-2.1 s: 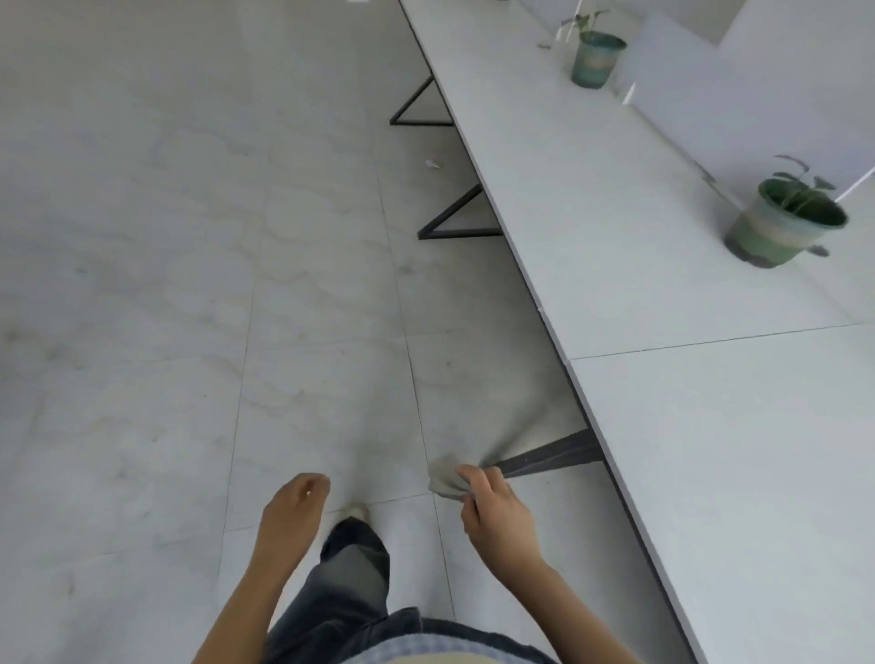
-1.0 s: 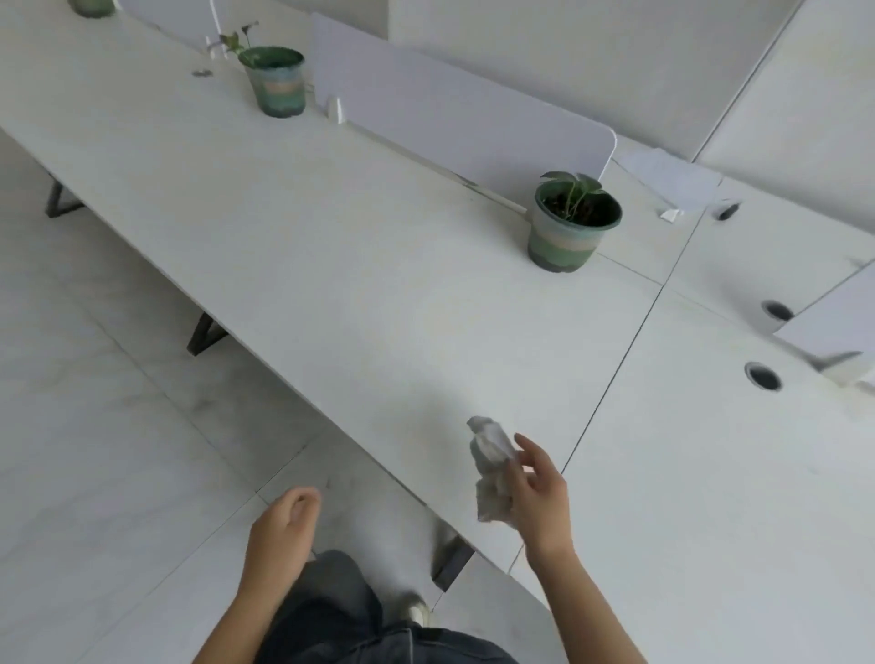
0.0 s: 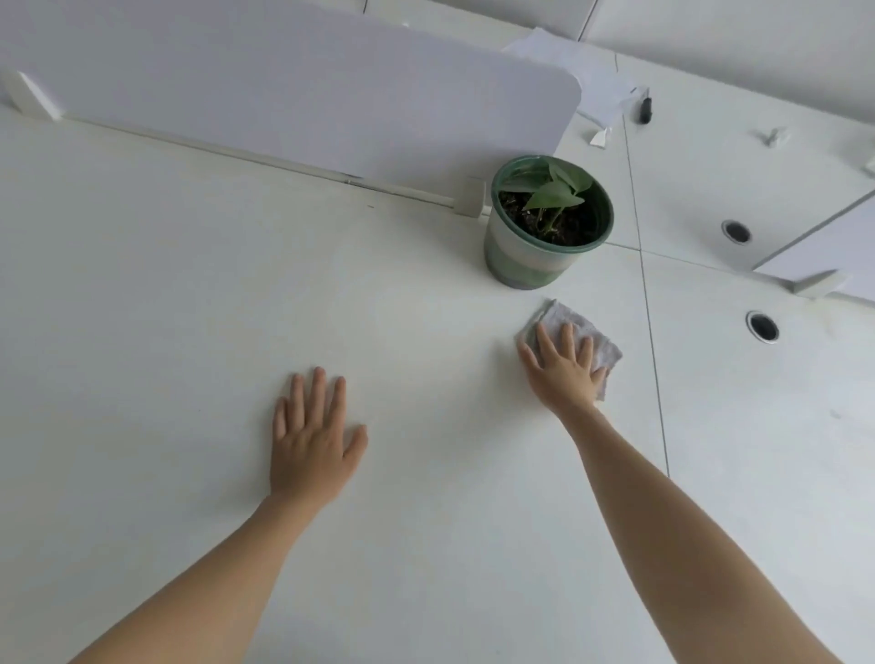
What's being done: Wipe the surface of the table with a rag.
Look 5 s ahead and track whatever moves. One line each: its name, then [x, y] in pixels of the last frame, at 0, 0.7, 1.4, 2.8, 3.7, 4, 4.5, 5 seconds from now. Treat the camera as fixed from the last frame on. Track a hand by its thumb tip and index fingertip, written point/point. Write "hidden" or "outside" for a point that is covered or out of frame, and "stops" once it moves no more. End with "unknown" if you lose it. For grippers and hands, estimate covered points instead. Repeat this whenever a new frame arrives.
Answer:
grey cleaning rag: [570, 345] [437, 287] [539, 369] [483, 596] outside outside [473, 545] [335, 392]
left hand: [357, 434]/[334, 401] [356, 431]/[333, 386] [360, 429]/[335, 393] [344, 614]/[357, 595] outside outside outside outside/[96, 626]
right hand: [518, 347]/[535, 325] [397, 314]/[402, 287] [491, 368]/[502, 349] [515, 616]/[501, 581] outside outside [428, 565]/[463, 516] [293, 431]/[309, 389]

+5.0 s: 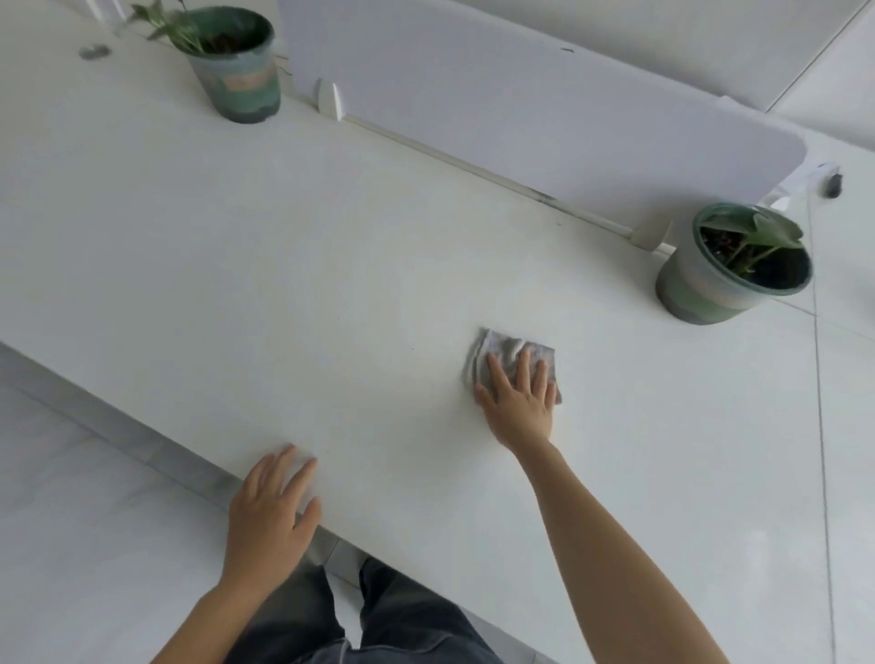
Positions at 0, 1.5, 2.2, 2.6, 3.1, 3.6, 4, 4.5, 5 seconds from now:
grey cleaning rag: [515, 363] outside outside outside [130, 118] [283, 125] [157, 126] [144, 152] [128, 195]
left hand: [315, 503]/[313, 484] outside outside outside [6, 178]/[33, 173] [41, 184]/[49, 172] [41, 181]/[43, 162] [41, 182]/[44, 164] [37, 177]/[52, 174]
right hand: [478, 384]/[490, 356] outside outside outside [96, 133]/[150, 137] [252, 122]/[277, 128] [112, 138]/[139, 144] [111, 165]/[136, 174] [88, 208]/[108, 213]

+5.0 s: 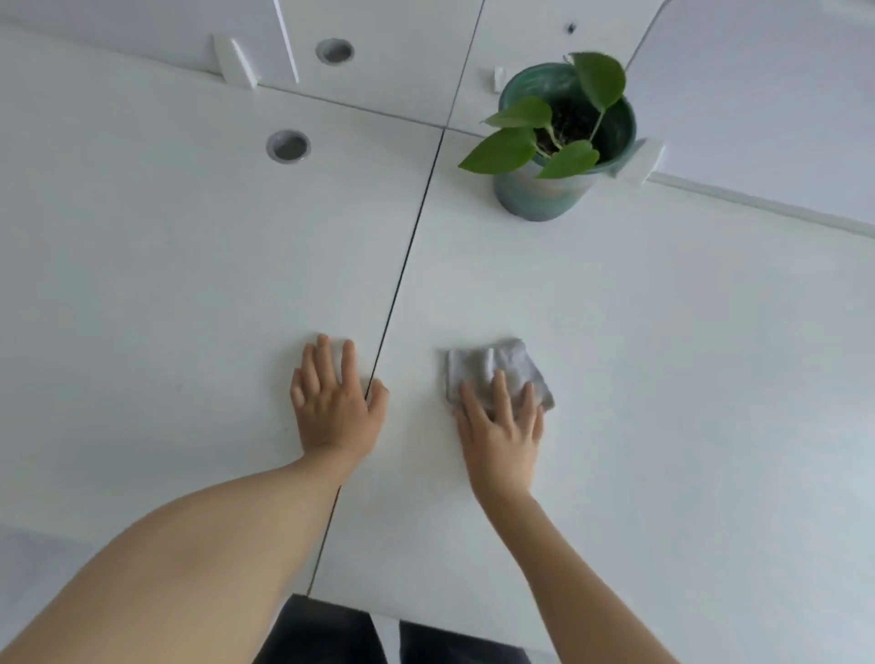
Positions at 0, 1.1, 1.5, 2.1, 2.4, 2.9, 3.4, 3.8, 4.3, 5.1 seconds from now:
grey cleaning rag: [496, 378] outside [543, 501] outside outside outside outside outside outside outside
left hand: [373, 384]/[347, 358] outside outside outside outside outside outside outside outside outside
right hand: [465, 413]/[465, 402] outside [539, 520]/[533, 492] outside outside outside outside outside outside outside

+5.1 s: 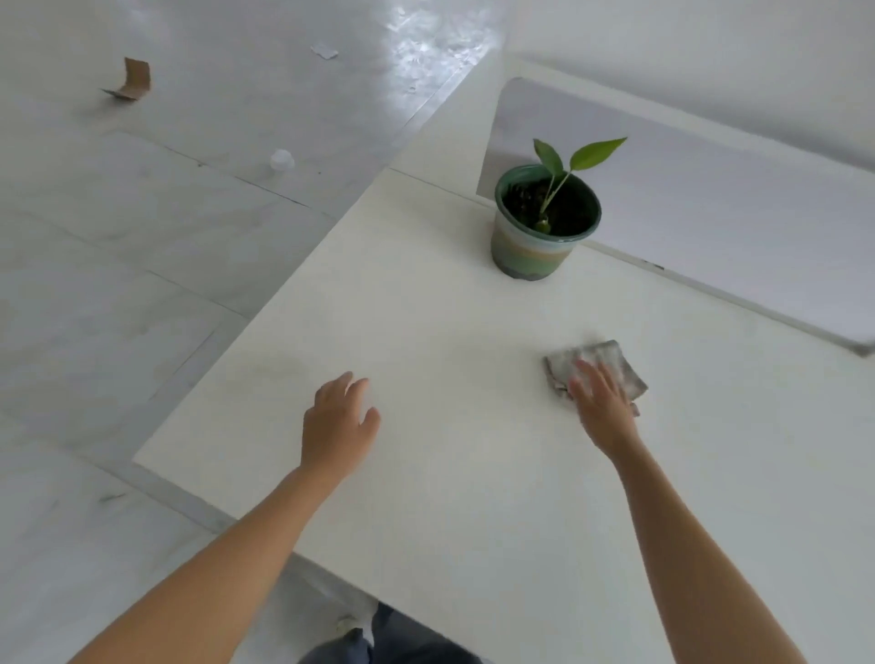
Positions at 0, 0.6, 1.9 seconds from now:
grey cleaning rag: [595, 374] [601, 281] [549, 430]
left hand: [367, 405]/[361, 376] [393, 381]/[375, 358] [402, 384]/[393, 375]
right hand: [563, 375]/[569, 365] [560, 280]/[573, 261] [518, 412]/[559, 404]

